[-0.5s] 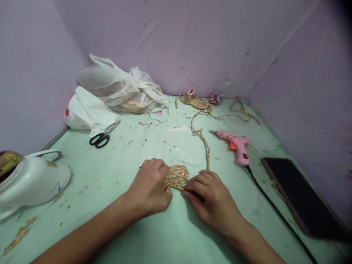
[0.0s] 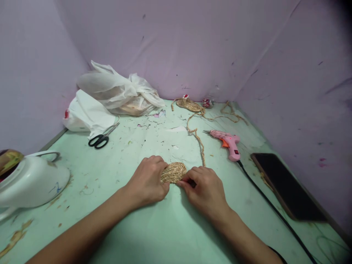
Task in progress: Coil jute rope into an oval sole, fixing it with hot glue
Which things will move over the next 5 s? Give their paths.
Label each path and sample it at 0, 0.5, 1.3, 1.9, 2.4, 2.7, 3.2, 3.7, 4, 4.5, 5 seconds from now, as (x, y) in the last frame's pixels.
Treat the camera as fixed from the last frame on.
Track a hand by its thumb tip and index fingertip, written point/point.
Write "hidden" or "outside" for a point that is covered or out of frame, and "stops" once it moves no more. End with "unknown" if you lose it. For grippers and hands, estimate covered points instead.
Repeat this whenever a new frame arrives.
coiled jute rope sole: (172, 173) (172, 174) (170, 170) (169, 175) (173, 173) (163, 160) (153, 155) (156, 157) stops
pink hot glue gun: (227, 140) (227, 140) (227, 140) (227, 140) (227, 140) (228, 139) (251, 123) (217, 149) (213, 158) (210, 158) (208, 160)
left hand: (165, 181)/(170, 174) (166, 182)/(170, 167) (162, 185)/(162, 191) (162, 178)/(161, 167) (164, 183)/(164, 177) (153, 169)/(156, 156) (148, 163)/(147, 148) (151, 167)/(151, 153) stops
right hand: (180, 181)/(185, 184) (180, 183)/(192, 187) (174, 179)/(168, 188) (197, 165)/(192, 163) (237, 151)/(239, 151) (224, 152)/(231, 153) (238, 144)/(239, 142) (220, 164)/(212, 151) (217, 174)/(208, 157) (212, 172)/(203, 159) (209, 174)/(202, 164)

